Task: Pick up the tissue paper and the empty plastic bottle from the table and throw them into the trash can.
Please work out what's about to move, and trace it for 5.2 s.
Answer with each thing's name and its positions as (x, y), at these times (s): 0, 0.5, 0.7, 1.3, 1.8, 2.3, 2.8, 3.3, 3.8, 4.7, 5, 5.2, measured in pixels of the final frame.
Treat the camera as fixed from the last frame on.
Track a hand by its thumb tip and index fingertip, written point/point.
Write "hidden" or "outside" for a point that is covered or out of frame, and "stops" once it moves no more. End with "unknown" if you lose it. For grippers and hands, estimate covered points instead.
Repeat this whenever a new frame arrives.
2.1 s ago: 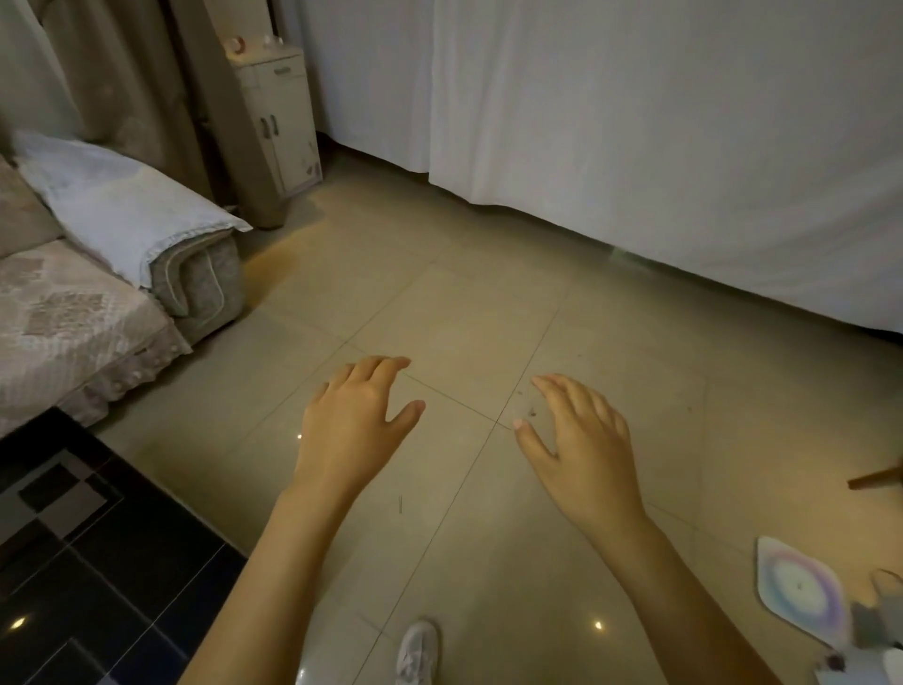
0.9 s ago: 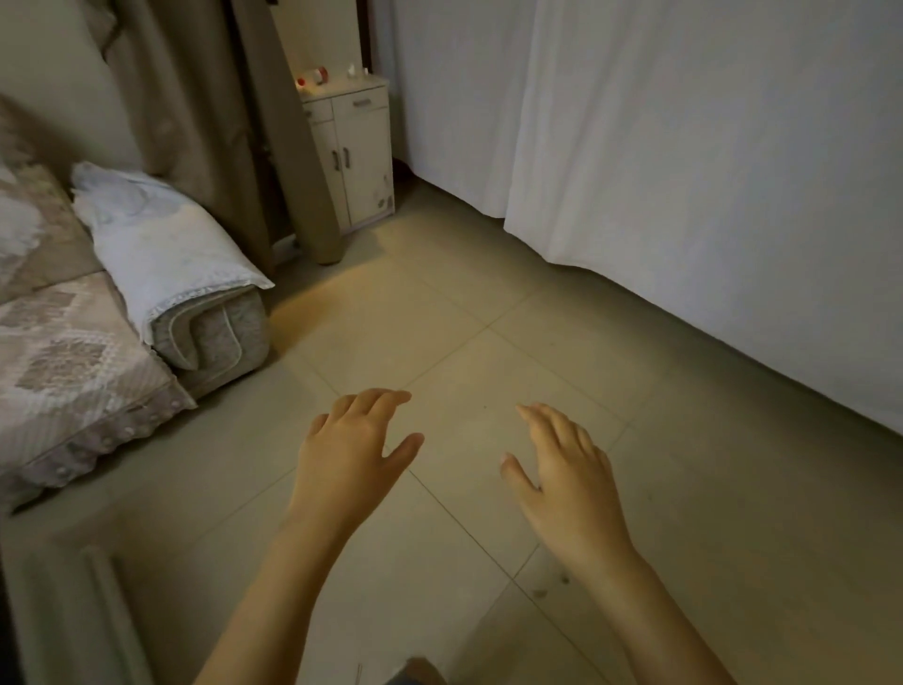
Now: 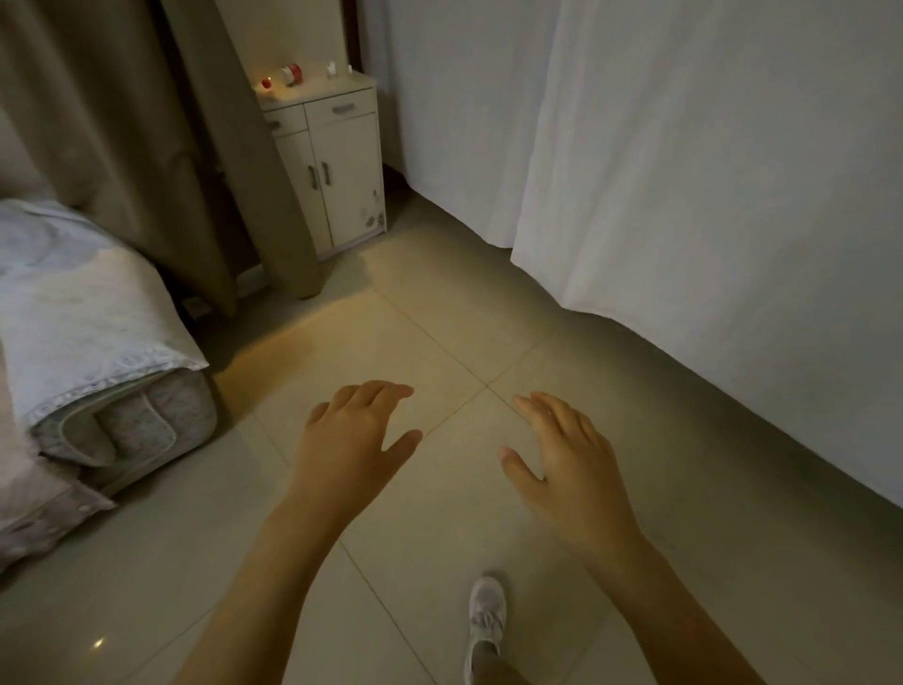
clear plastic bottle with red cap and red label: (286, 76) (286, 76) (286, 76) (286, 76) (286, 76) (286, 76) (286, 76) (286, 76) (286, 76) (290, 78) (288, 61) (289, 47)
clear plastic bottle with white cap and green leaf label: (332, 69) (332, 69) (332, 69) (332, 69) (332, 69) (332, 69) (332, 69) (332, 69) (332, 69) (324, 68) (318, 55) (312, 37)
left hand: (419, 430)/(410, 386) (448, 254)/(436, 233) (435, 221)/(422, 204) (418, 131)/(410, 119) (421, 97)/(411, 89) (398, 81)/(388, 76) (374, 56)/(366, 52) (354, 52)/(342, 49) (308, 51)/(295, 66) (283, 59)/(275, 76) (279, 43)/(271, 58) (285, 27)/(272, 40)
right hand: (503, 444)/(512, 395) (506, 262)/(505, 239) (486, 226)/(484, 206) (456, 119)/(458, 122) (448, 90)/(447, 92) (421, 74)/(418, 72) (399, 51)/(396, 47) (370, 45)/(363, 40) (326, 47)/(328, 55) (313, 56)/(319, 72) (309, 48)/(312, 59) (310, 34)/(310, 38)

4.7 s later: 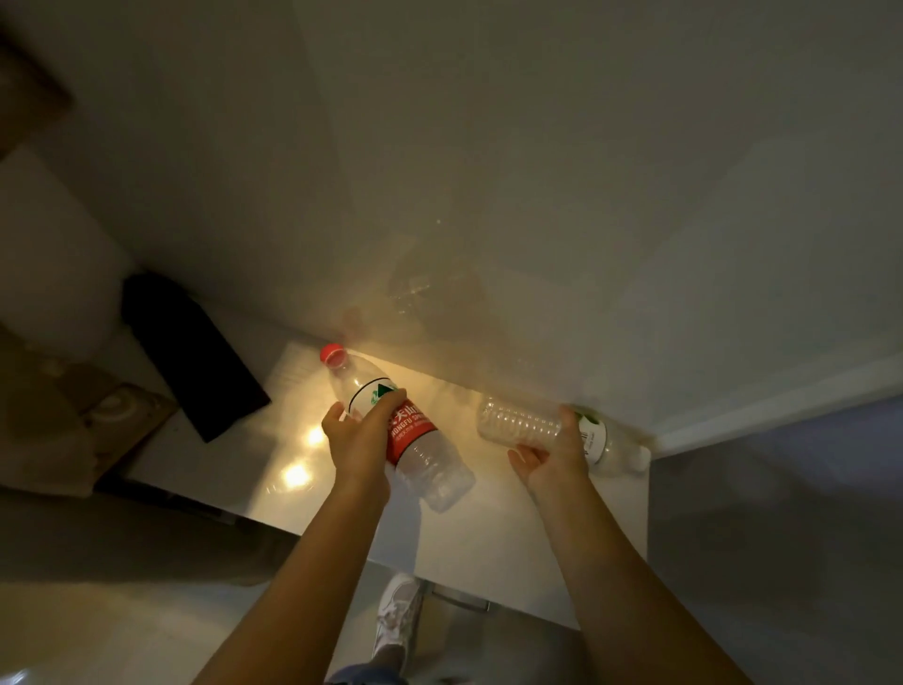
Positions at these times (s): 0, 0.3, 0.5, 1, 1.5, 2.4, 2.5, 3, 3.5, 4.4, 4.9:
clear plastic bottle with red cap and red label: (397, 425) (393, 423) (381, 447) outside hidden hidden hidden hidden hidden hidden hidden
clear plastic bottle with white cap and green leaf label: (557, 432) (542, 440) (540, 438) (580, 681) hidden hidden hidden hidden hidden hidden hidden
left hand: (402, 395)/(355, 399) (381, 395)/(350, 384) (381, 429)/(343, 390) outside unknown
right hand: (550, 396)/(540, 420) (518, 421)/(515, 427) (517, 449)/(533, 425) outside/(564, 544) unknown

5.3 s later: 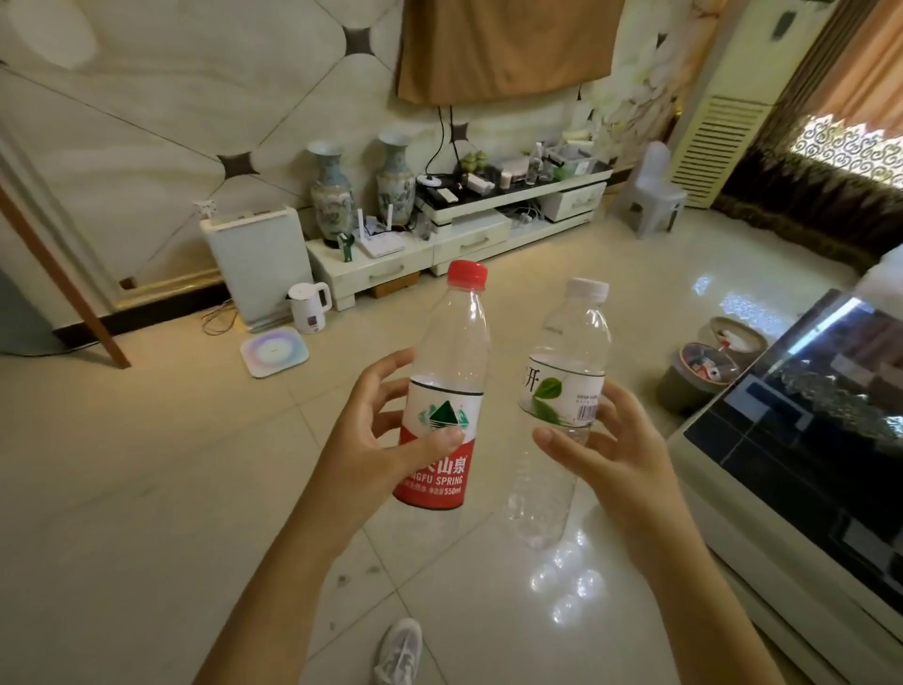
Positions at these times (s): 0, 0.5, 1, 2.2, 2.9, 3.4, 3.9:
clear plastic bottle with red cap and red label: (442, 405) (448, 255) (519, 180) (706, 154) (776, 163) (781, 207) (741, 294)
clear plastic bottle with white cap and green leaf label: (559, 415) (534, 269) (575, 187) (740, 172) (789, 182) (792, 222) (747, 298)
left hand: (461, 428)/(411, 349) (456, 265)/(430, 225) (526, 182)/(503, 161) (710, 154)/(703, 148) (775, 162)/(778, 160) (776, 205)/(784, 207) (735, 289)/(742, 298)
right hand: (541, 443)/(571, 374) (519, 273)/(549, 252) (567, 188)/(584, 177) (732, 171)/(754, 167) (781, 179)/(804, 183) (784, 215)/(806, 229) (742, 291)/(756, 306)

